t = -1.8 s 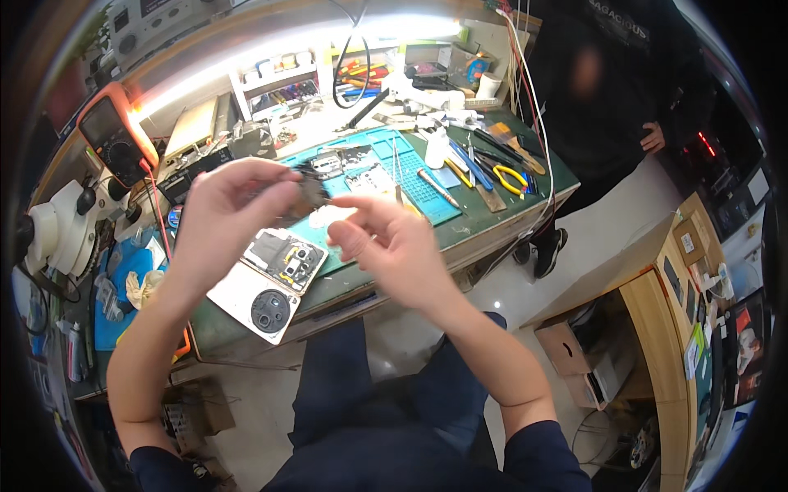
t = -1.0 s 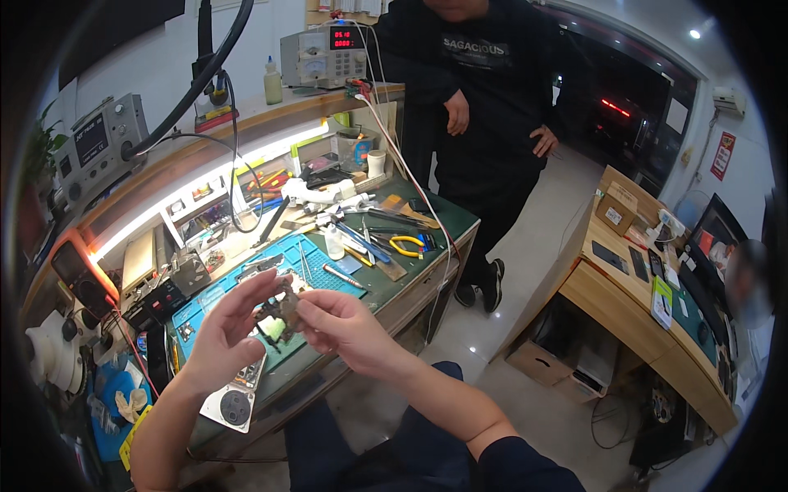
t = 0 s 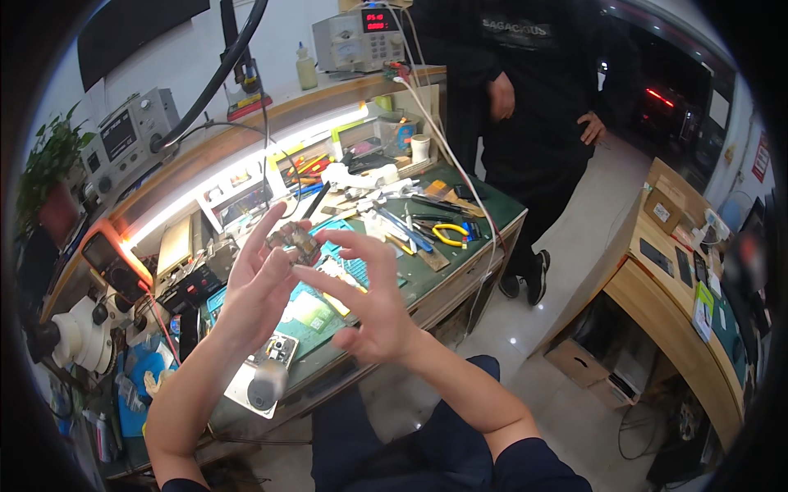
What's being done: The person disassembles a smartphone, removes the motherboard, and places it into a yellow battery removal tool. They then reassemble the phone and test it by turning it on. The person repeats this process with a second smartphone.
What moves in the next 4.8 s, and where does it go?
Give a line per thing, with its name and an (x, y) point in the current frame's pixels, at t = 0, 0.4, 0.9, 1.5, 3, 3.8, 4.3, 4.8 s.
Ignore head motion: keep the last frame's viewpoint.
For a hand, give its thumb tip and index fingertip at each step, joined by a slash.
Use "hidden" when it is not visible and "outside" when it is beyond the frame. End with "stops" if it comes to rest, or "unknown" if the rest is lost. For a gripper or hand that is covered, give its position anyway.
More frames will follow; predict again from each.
phone motherboard: (297, 244) (313, 275) (316, 300) (332, 330) (308, 341) (306, 359) (354, 357) (324, 354)
left hand: (277, 246)/(282, 206) (293, 272)/(306, 240) (297, 293)/(308, 269) (308, 315)/(327, 303) (296, 320)/(324, 325) (307, 358)/(321, 348) (171, 384)/(158, 361) (268, 418)/(260, 397)
right hand: (326, 342)/(303, 268) (329, 404)/(299, 372) (371, 296)/(405, 232) (353, 337)/(353, 301) (332, 343)/(318, 322) (318, 365)/(309, 332) (365, 364)/(368, 348) (350, 359)/(346, 331)

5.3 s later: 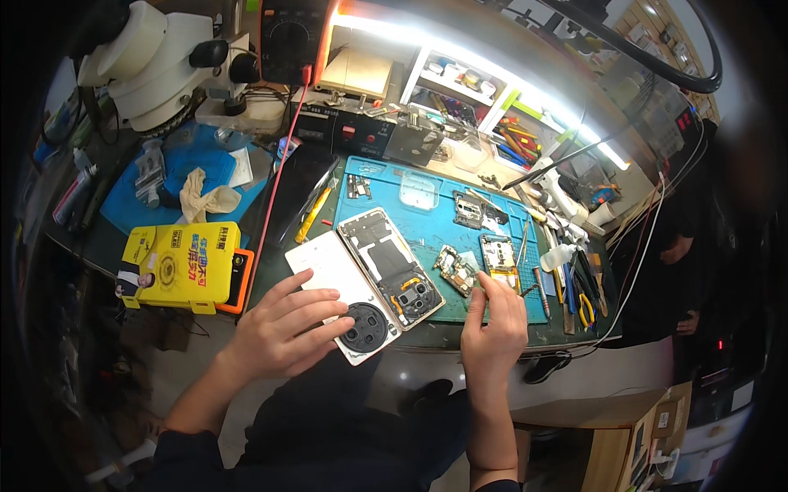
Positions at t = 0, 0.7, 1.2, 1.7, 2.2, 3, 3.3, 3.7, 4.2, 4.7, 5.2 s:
smartphone with round camera module: (390, 267) (390, 267) (396, 269) (397, 268) (389, 264) (390, 291) (379, 309) (401, 338) (413, 372) (402, 332) (374, 323)
orange back cover with round camera window: (342, 295) (397, 268) (393, 268) (396, 267) (389, 261) (386, 267) (379, 296) (404, 324) (414, 359) hidden hidden
left hand: (331, 341)/(348, 326) (356, 264)/(358, 197) (360, 261)/(351, 206) (372, 267)/(365, 222) (392, 331)/(402, 297) (368, 295)/(368, 259) (350, 307)/(358, 279) (373, 333)/(382, 313) (391, 360)/(402, 346) (371, 323)/(387, 312) (316, 281)/(408, 309)
right hand: (478, 292)/(486, 275) (481, 301)/(485, 284) (386, 326)/(444, 273) (395, 326)/(429, 287) (437, 311)/(432, 285) (405, 294)/(415, 272) (416, 312)/(424, 286) (434, 335)/(440, 322) (426, 371)/(438, 351) (437, 362)/(424, 344) (401, 369)/(362, 364)

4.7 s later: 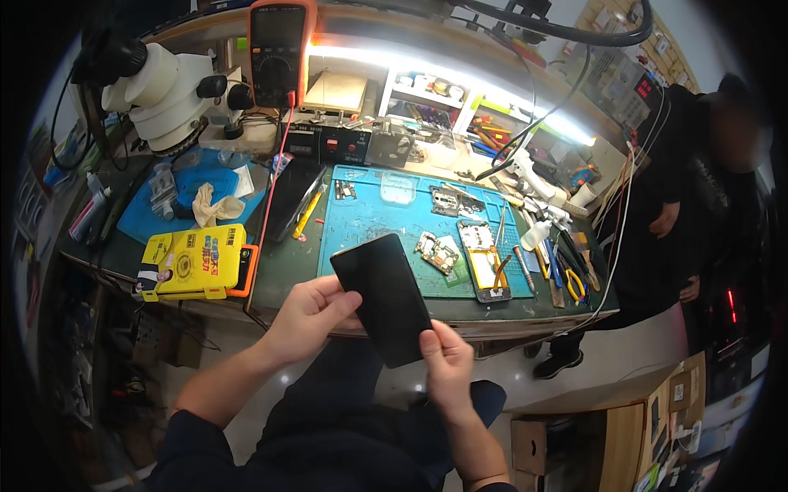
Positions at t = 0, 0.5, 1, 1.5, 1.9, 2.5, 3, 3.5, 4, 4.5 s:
smartphone with round camera module: (383, 300) (357, 293) (336, 255) (344, 250) (346, 252) (418, 356) (564, 440) (593, 480) (557, 455) (551, 460)
left hand: (357, 296)/(372, 289) (308, 264)/(390, 285) (290, 226)/(362, 236) (301, 227)/(363, 226) (305, 227)/(362, 225) (396, 329)/(440, 336) (423, 381)/(432, 374) (510, 434)/(516, 420) (557, 427)/(565, 450) (547, 471)/(558, 454)
right hand: (422, 332)/(410, 319) (389, 339)/(356, 340) (363, 370)/(346, 371) (376, 383)/(371, 386) (371, 388)/(367, 390) (428, 389)/(410, 380) (558, 462)/(552, 460) outside (564, 487)/(548, 463) outside/(545, 470)

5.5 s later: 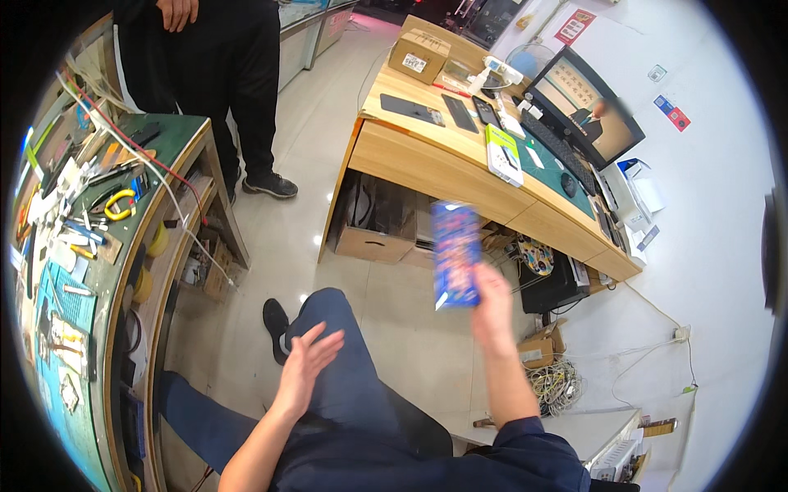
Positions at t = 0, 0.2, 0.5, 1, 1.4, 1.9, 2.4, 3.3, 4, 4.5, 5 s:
phone motherboard: (69, 394) (69, 394) (69, 394) (69, 394) (69, 394) (73, 385) (81, 419) (85, 436) hidden hidden hidden
smartphone with round camera module: (456, 255) (548, 203) (547, 182) hidden hidden hidden hidden hidden hidden hidden hidden
left hand: (290, 337)/(322, 326) (256, 363)/(278, 357) (214, 401)/(227, 395) (220, 414)/(217, 404) (112, 461)/(95, 448) unknown
right hand: (477, 268)/(465, 269) (559, 216)/(549, 213) (559, 182)/(554, 185) (549, 173)/(553, 162) (274, 239)/(239, 241) (86, 386)/(68, 370) (88, 422)/(71, 401) (90, 439)/(75, 424) unknown

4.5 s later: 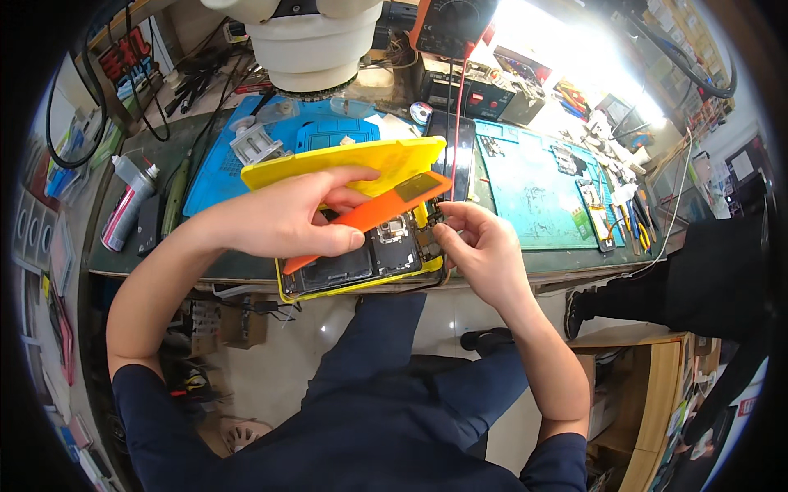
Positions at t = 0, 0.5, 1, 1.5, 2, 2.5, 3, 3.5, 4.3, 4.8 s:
phone motherboard: (431, 226) (419, 229) (398, 228) (393, 227) stops
yellow plastic case with hinged lid: (347, 203) (368, 204) (377, 186) (374, 184) (375, 182) (376, 180) (373, 180) (374, 179) (387, 176) (386, 176)
orange back cover with rectangular camera window: (368, 218) (361, 214) (336, 213) (335, 212) (334, 212) (335, 212) (335, 213) (336, 212) stops
left hand: (351, 243)/(371, 176) (356, 234)/(378, 178) (317, 234)/(351, 183) (304, 242)/(356, 181) (301, 242)/(356, 182) (302, 239)/(355, 183) (308, 240)/(358, 186) (302, 241)/(355, 185) (318, 232)/(346, 188) unknown
right hand: (439, 228)/(442, 210) (439, 227)/(440, 201) (418, 241)/(423, 222) (408, 250)/(415, 220) (404, 251)/(408, 220) (398, 251)/(412, 230) (389, 252)/(410, 213) (392, 249)/(410, 218) (390, 244)/(404, 221) (402, 237)/(411, 219)

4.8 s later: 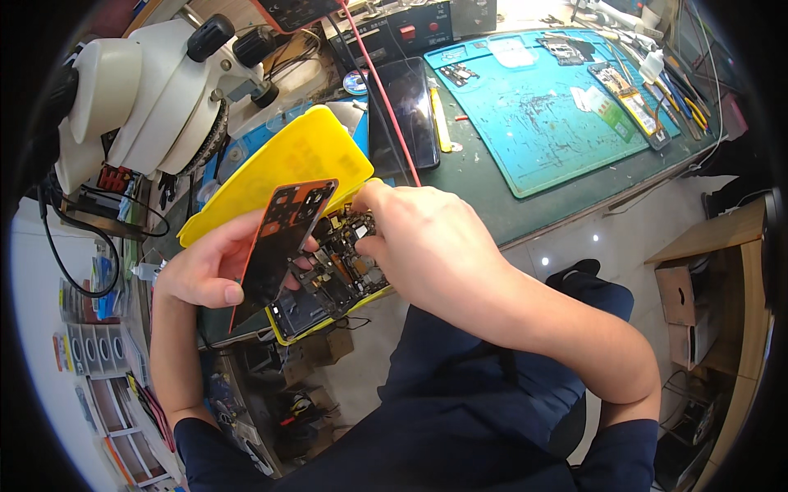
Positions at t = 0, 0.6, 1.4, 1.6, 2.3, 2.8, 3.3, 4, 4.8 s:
yellow plastic case with hinged lid: (288, 200) (288, 200) (283, 203) (283, 206) hidden hidden (277, 206) (278, 207) (295, 232)
orange back cover with rectangular camera window: (282, 244) (282, 245) (286, 246) (286, 248) hidden hidden (285, 246) (285, 247) (324, 251)
right hand: (375, 238)/(377, 212) (373, 240)/(374, 210) (375, 242)/(377, 212) (377, 240)/(379, 210) (381, 241)/(386, 220) (378, 237)/(382, 211) (379, 237)/(382, 213) (384, 236)/(389, 216) (431, 189)/(422, 161)

